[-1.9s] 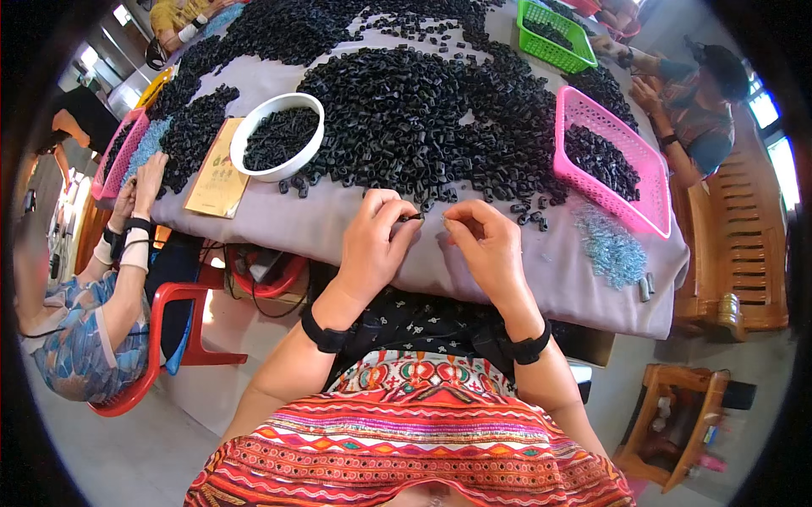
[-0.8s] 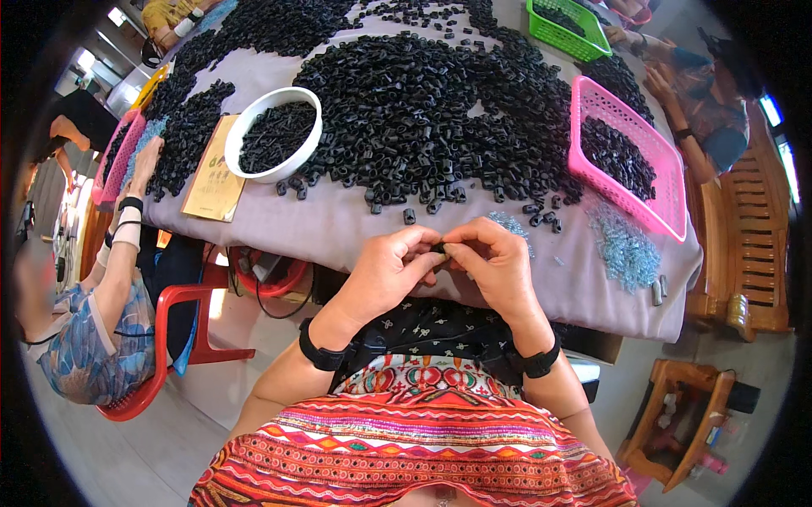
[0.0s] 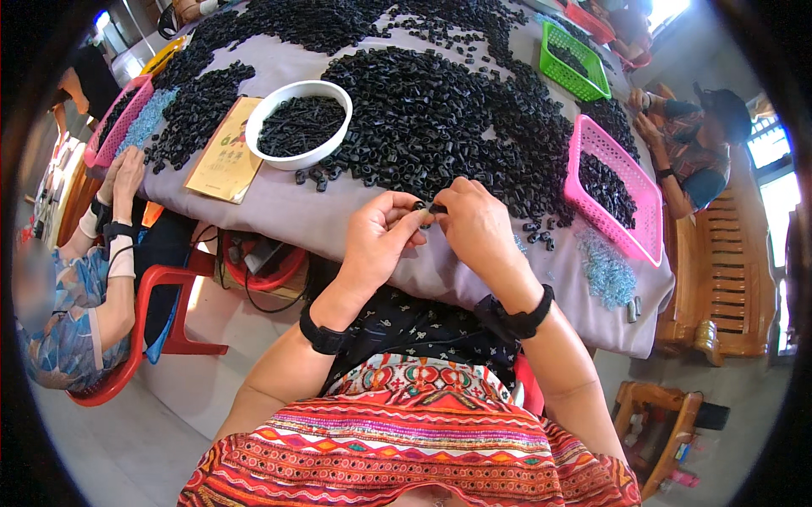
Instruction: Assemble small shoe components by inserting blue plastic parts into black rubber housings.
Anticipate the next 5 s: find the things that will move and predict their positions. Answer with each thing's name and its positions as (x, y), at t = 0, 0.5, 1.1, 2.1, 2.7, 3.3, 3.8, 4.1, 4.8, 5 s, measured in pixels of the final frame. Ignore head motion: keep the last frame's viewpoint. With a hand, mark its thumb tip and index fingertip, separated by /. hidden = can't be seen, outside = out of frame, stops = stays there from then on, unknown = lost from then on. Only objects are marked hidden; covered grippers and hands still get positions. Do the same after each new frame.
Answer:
small black plug: (419, 205) (430, 209) (446, 226) (451, 230) (452, 229) (453, 233) hidden hidden hidden hidden
black rubber housing: (438, 209) (447, 214) (464, 215) (456, 228) (458, 227) (456, 234) (449, 233) (452, 226) (461, 245) (573, 188)
left hand: (420, 212)/(421, 206) (430, 216)/(431, 208) (448, 234)/(451, 229) (452, 240)/(456, 234) (451, 238)/(456, 234) (449, 235)/(457, 239) (445, 233)/(450, 238) (451, 231)/(459, 241) (454, 241)/(459, 260) (433, 223)/(438, 223)
right hand: (444, 215)/(439, 205) (455, 209)/(454, 199) (467, 216)/(458, 206) (462, 225)/(451, 218) (463, 223)/(456, 216) (464, 229)/(457, 220) (438, 256)/(445, 226) (442, 249)/(457, 229) (457, 252)/(469, 236) (554, 198)/(568, 180)

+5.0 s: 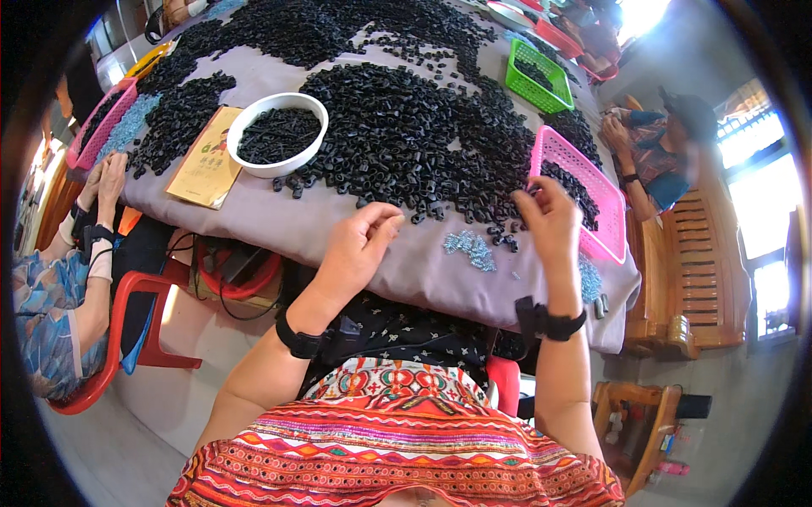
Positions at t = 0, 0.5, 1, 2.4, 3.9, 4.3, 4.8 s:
small black plug: hidden (385, 220) (386, 229) (411, 245) (417, 245) stops
left hand: (400, 225)/(405, 225) (390, 238)/(389, 218) (387, 236)/(386, 222) (411, 254)/(414, 251) (419, 252)/(415, 254) stops
right hand: (515, 200)/(528, 184) (503, 248)/(506, 242) (513, 272)/(514, 264) (424, 244)/(420, 230) (440, 191)/(441, 185) (410, 206)/(404, 193) (432, 206)/(432, 196)

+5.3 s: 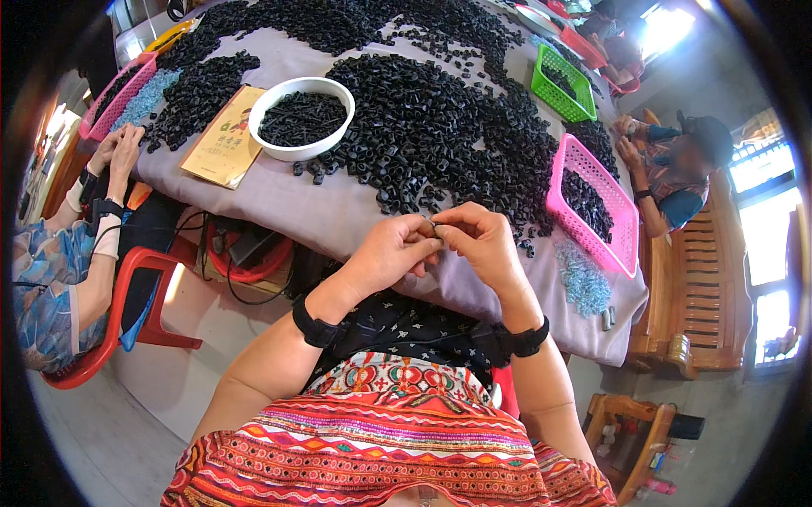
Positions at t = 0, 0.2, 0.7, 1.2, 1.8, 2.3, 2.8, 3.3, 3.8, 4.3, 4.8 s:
black rubber housing: (435, 226) (435, 227) (438, 229) (433, 225) (427, 215) (429, 222) (561, 189) hidden hidden hidden hidden
left hand: (438, 243)/(436, 246) (437, 240)/(436, 242) (435, 237)/(439, 238) (428, 230)/(433, 228) (425, 219)/(433, 220) (431, 229)/(436, 245) (423, 217)/(427, 212) (424, 232)/(424, 216) (415, 224)/(420, 209) (414, 239)/(416, 219) (415, 236)/(414, 226)
right hand: (441, 231)/(435, 221) (440, 229)/(435, 223) (446, 230)/(441, 222) (441, 233)/(432, 215) (419, 236)/(428, 213) (425, 241)/(435, 225) (541, 193)/(555, 181) (541, 217)/(547, 206) (468, 258)/(468, 251) stops

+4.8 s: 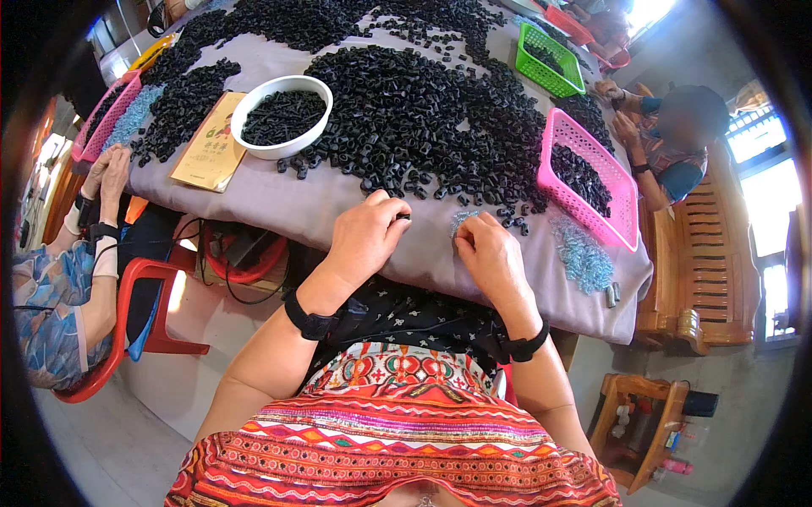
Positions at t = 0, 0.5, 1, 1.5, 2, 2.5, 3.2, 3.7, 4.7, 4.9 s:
small black plug: (403, 217) (414, 217) (414, 219) (422, 222) (424, 224) (428, 230) (432, 254) (376, 182) (409, 211) (411, 219)
small blue plastic part: hidden hidden (445, 228) (428, 229) (429, 228) hidden hidden hidden hidden hidden
black rubber housing: hidden hidden hidden hidden hidden hidden hidden (408, 188) (418, 209) (418, 219)
left hand: (406, 222)/(405, 213) (413, 221)/(417, 213) (415, 227)/(419, 217) (423, 227)/(427, 218) (423, 231)/(426, 223) (424, 231)/(430, 226) (434, 264)/(435, 257) (381, 193)/(379, 187) (411, 222)/(411, 212) (414, 229)/(414, 219)
right hand: (462, 241)/(466, 237) (452, 241)/(459, 231) (452, 235)/(456, 227) (436, 240)/(442, 231) (435, 236)/(440, 229) (434, 232)/(437, 229) (436, 242)/(440, 244) (419, 194)/(417, 189) (427, 212)/(418, 199) (430, 219)/(422, 202)

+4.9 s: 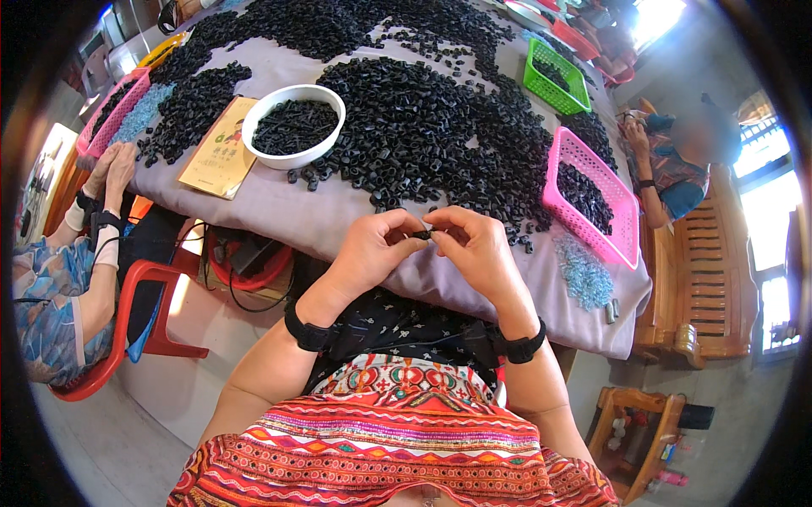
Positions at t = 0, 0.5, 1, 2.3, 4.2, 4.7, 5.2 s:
left hand: (421, 244)/(421, 234) (425, 243)/(428, 237) (421, 231)/(425, 230) (424, 232)/(429, 240) (433, 210)/(435, 177) (450, 199)/(460, 154) (432, 210)/(455, 186)
right hand: (438, 235)/(430, 218) (438, 238)/(430, 222) (420, 249)/(433, 226) (573, 182)/(591, 169) (470, 232)/(467, 227) (516, 213)/(514, 207) (516, 275)/(515, 269)

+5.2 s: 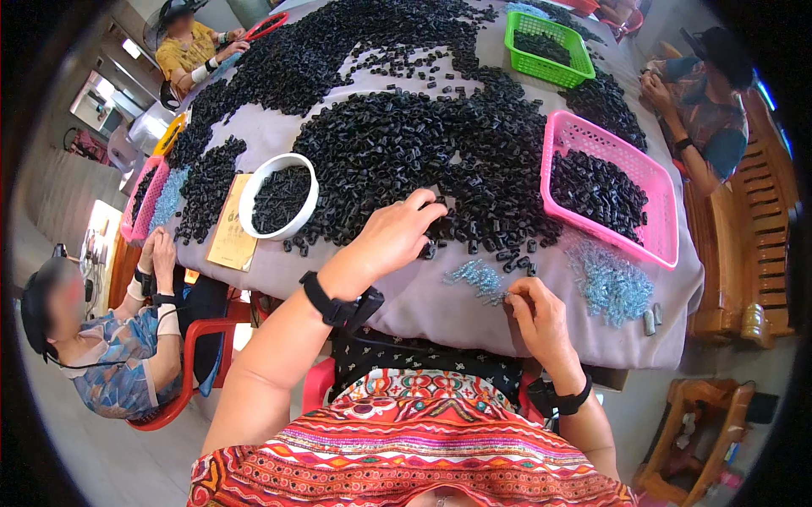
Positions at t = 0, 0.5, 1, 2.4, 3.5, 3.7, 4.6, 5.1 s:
small black plug: hidden hidden hidden (394, 276) (418, 289) (414, 285) (400, 287) (392, 280)
small blue plastic part: hidden hidden hidden hidden hidden (421, 287) (406, 285) (398, 283)
left hand: (422, 241)/(441, 213) (432, 254)/(433, 204) (416, 257)/(434, 230) (389, 283)/(387, 268) (417, 295)/(422, 284) (419, 297)/(424, 285) (404, 296)/(409, 291) (394, 286)/(398, 280)
right hand: (515, 298)/(514, 291) (518, 297)/(519, 291) (515, 301)/(517, 294) (462, 252)/(458, 244) (428, 288)/(424, 280) (433, 289)/(429, 281) (415, 294)/(405, 282) (408, 286)/(395, 274)

